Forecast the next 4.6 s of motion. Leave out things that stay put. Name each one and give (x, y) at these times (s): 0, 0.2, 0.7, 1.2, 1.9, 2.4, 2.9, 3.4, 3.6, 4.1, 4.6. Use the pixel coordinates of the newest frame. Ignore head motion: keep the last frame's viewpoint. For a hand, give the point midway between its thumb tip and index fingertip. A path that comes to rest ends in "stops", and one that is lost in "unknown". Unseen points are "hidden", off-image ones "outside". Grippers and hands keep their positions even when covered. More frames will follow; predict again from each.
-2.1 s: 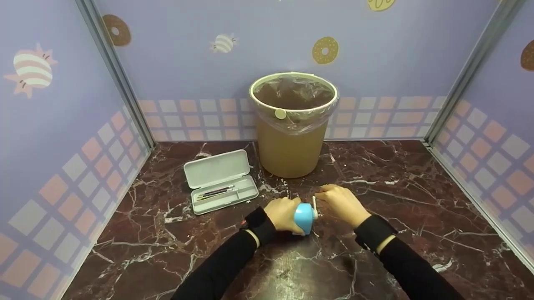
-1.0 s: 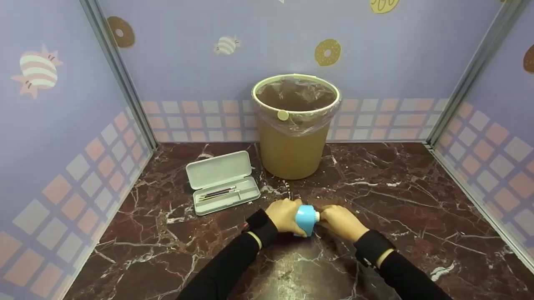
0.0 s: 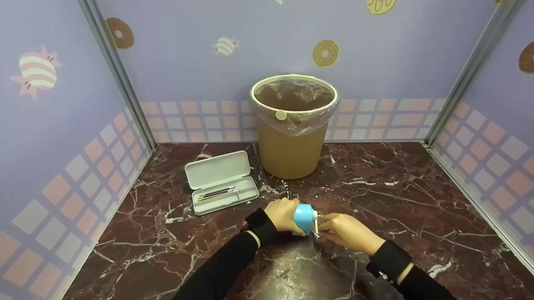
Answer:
right hand: (317, 231) (318, 231) (319, 225) (320, 218) (318, 201) (317, 200) (314, 207) (314, 221) (314, 227) (319, 233) (319, 224)

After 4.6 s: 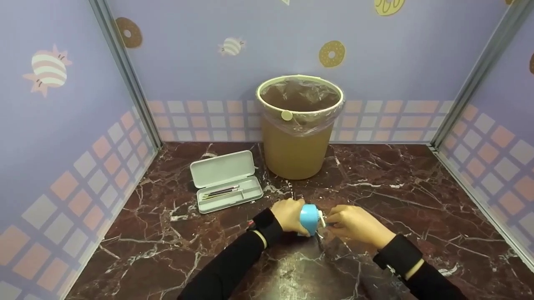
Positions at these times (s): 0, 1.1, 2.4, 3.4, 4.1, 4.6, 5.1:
right hand: (324, 225) (319, 198) (320, 220) (323, 234) (321, 205) (319, 200) (319, 200)

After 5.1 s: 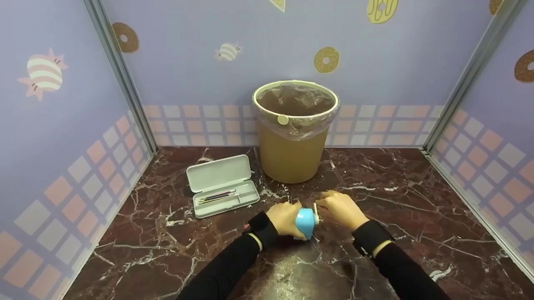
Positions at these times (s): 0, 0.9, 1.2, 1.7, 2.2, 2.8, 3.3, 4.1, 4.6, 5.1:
right hand: (315, 204) (316, 232) (317, 236) (319, 238) (320, 235) (320, 219) (315, 204) (314, 204) (315, 224) (316, 234)

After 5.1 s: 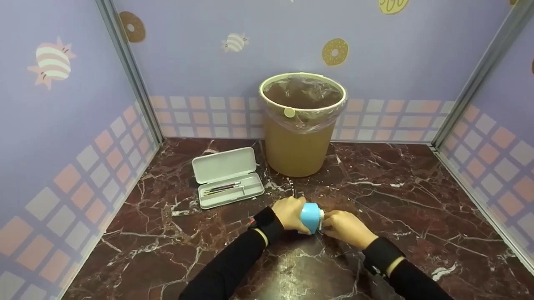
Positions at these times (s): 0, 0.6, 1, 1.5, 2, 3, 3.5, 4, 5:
right hand: (320, 228) (324, 225) (324, 210) (323, 199) (322, 203) (321, 229) (324, 219) (323, 203) (322, 212)

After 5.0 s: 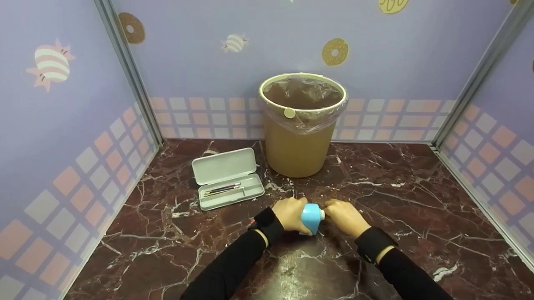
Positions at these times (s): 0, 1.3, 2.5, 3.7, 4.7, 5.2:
right hand: (323, 213) (326, 219) (320, 207) (326, 225) (321, 197) (320, 204)

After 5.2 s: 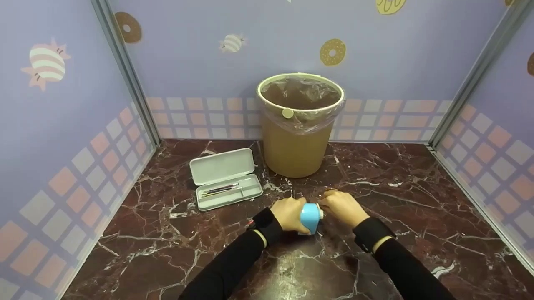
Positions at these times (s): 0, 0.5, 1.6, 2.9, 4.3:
right hand: (318, 204) (319, 222) (323, 198) (319, 220) (324, 212)

